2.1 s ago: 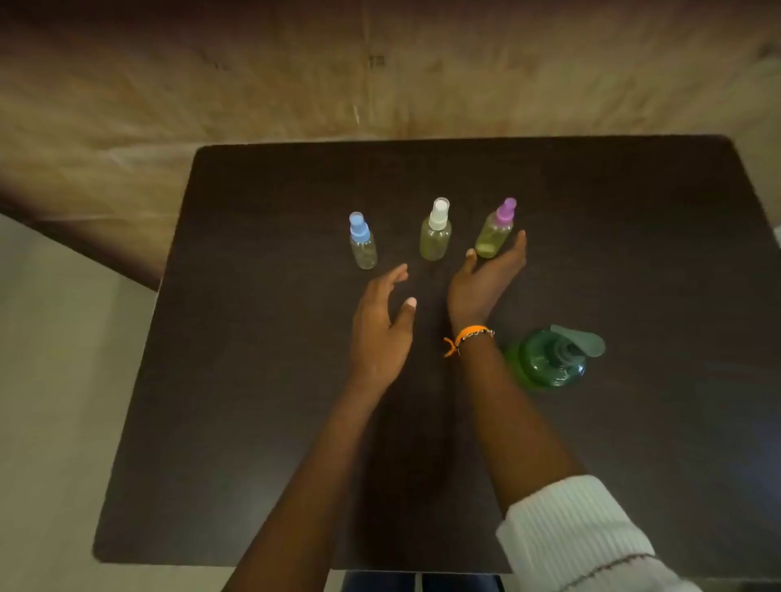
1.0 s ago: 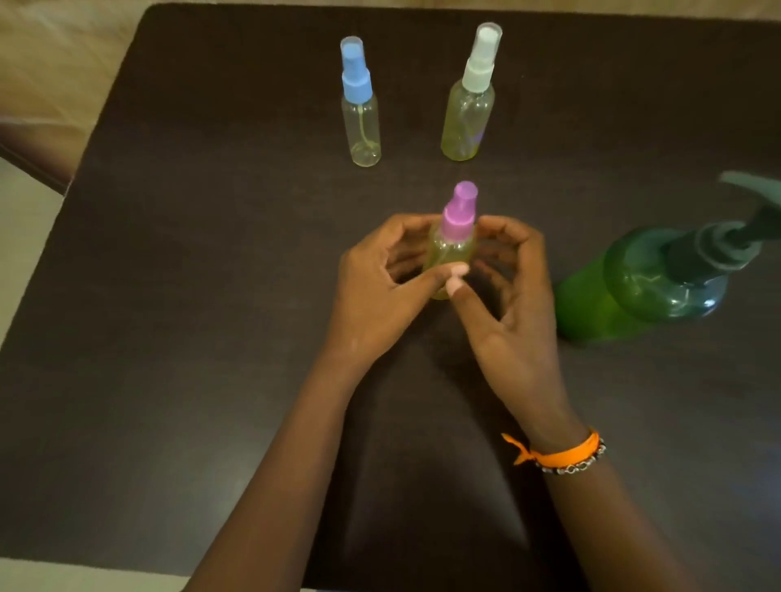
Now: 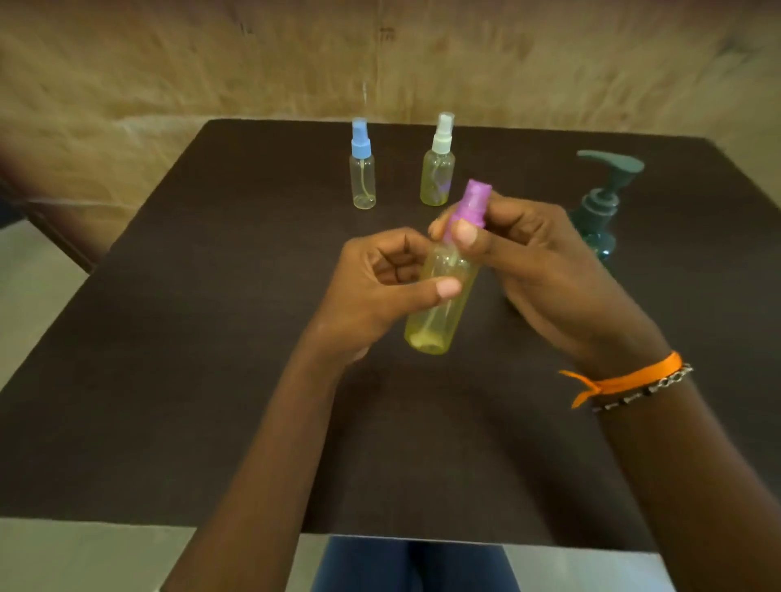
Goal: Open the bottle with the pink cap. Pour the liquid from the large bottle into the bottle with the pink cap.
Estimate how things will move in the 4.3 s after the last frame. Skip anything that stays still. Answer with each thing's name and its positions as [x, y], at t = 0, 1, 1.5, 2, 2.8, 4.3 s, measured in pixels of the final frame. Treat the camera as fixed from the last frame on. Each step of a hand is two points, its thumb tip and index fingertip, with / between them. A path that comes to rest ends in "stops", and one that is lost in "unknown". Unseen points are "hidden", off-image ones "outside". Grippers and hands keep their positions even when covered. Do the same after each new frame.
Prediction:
small clear bottle with yellow liquid: [441, 302] [464, 306] [477, 303] [485, 299] [517, 322] [494, 286]
pink spray cap with tube: [470, 209] [516, 231] [553, 234] [765, 224] [624, 347] [682, 374]
large green pump bottle: [596, 239] [596, 239] [596, 239] [596, 239] [596, 239] [539, 284]
left hand: [463, 286]/[457, 266] [486, 297]/[488, 250] [503, 301]/[497, 256] [500, 294]/[503, 256] [535, 308]/[539, 276] [509, 274]/[511, 237]
right hand: [442, 228]/[434, 234] [480, 262]/[469, 227] [472, 232]/[493, 240] [681, 225]/[683, 187] [600, 342]/[617, 336] [534, 274]/[613, 191]

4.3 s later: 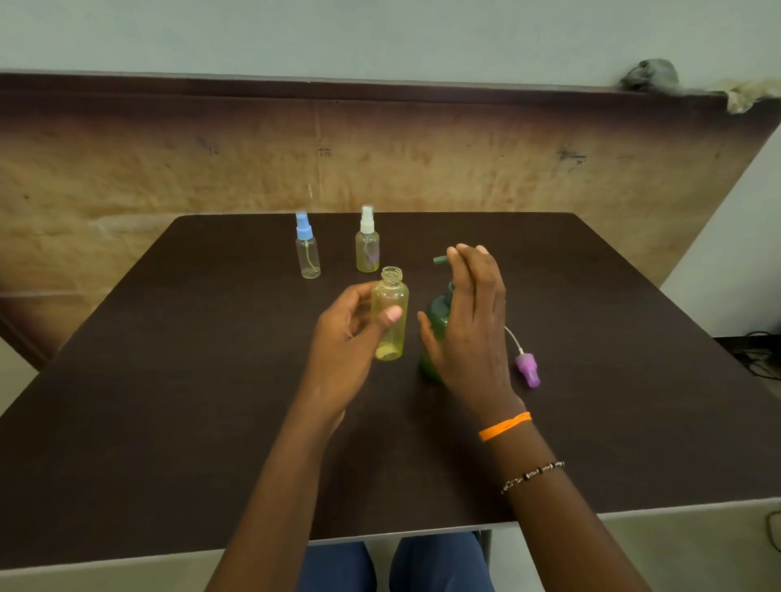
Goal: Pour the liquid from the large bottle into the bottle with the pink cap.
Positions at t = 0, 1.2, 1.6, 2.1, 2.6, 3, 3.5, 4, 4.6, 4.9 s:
small clear bottle with yellow liquid: [389, 316] [416, 292] [416, 292] [415, 289] [408, 285] [379, 287] [378, 288] [375, 289] [369, 284] [369, 279]
large green pump bottle: [438, 320] [440, 323] [440, 322] [439, 319] [436, 316] [408, 325] stops
left hand: [398, 307]/[398, 283] [438, 300]/[423, 263] [437, 304]/[423, 265] [436, 298]/[421, 258] [432, 296]/[415, 252] [401, 299]/[390, 251] [398, 302]/[387, 255] [398, 304]/[385, 257] [390, 301]/[379, 254] [393, 295]/[380, 247]
right hand: [428, 311]/[458, 250] [424, 298]/[454, 255] [420, 298]/[453, 260] [424, 292]/[454, 259] [423, 295]/[452, 253] [402, 311]/[425, 262] stops

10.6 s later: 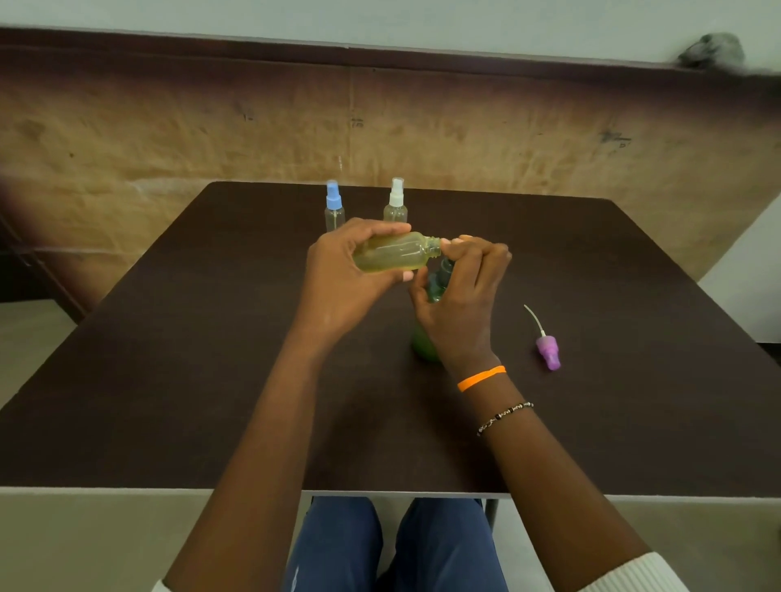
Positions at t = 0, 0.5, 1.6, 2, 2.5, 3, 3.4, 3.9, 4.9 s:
left hand: [412, 275]/[410, 222] [411, 273]/[406, 219] [412, 275]/[403, 224] [415, 271]/[398, 225] [410, 270]/[393, 226] [411, 268]/[395, 225] [411, 269]/[395, 226] [411, 273]/[394, 230] [411, 268]/[392, 223]
right hand: [426, 265]/[446, 241] [433, 262]/[444, 236] [412, 272]/[441, 233] [412, 276]/[445, 222] [410, 275]/[441, 223] [415, 273]/[445, 226] [414, 278]/[445, 227] [408, 273]/[442, 226] [410, 273]/[441, 222]

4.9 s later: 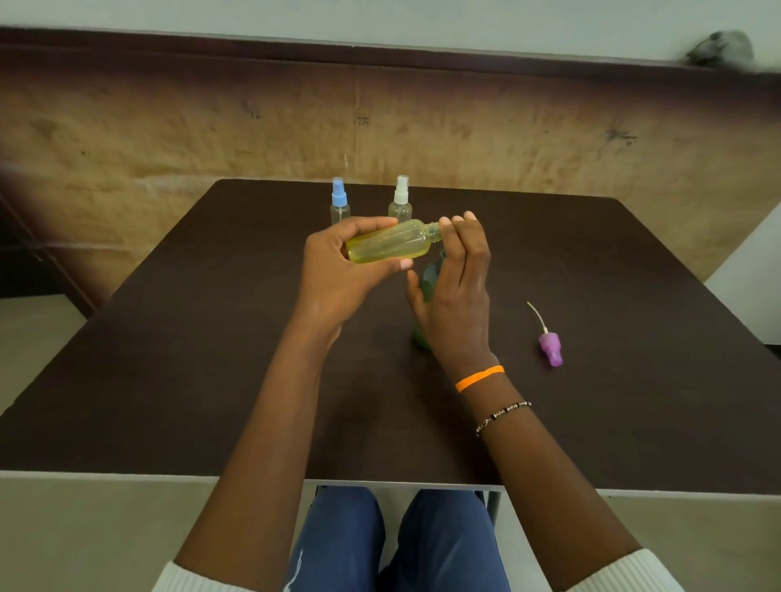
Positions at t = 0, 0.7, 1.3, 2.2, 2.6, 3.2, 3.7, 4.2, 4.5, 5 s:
left hand: [414, 263]/[396, 219] [406, 268]/[402, 221] [405, 271]/[397, 224] [407, 268]/[396, 222] [402, 270]/[392, 224] [405, 267]/[393, 222] [403, 265]/[392, 220] [404, 265]/[393, 219] [396, 263]/[386, 218] [404, 266]/[394, 220]

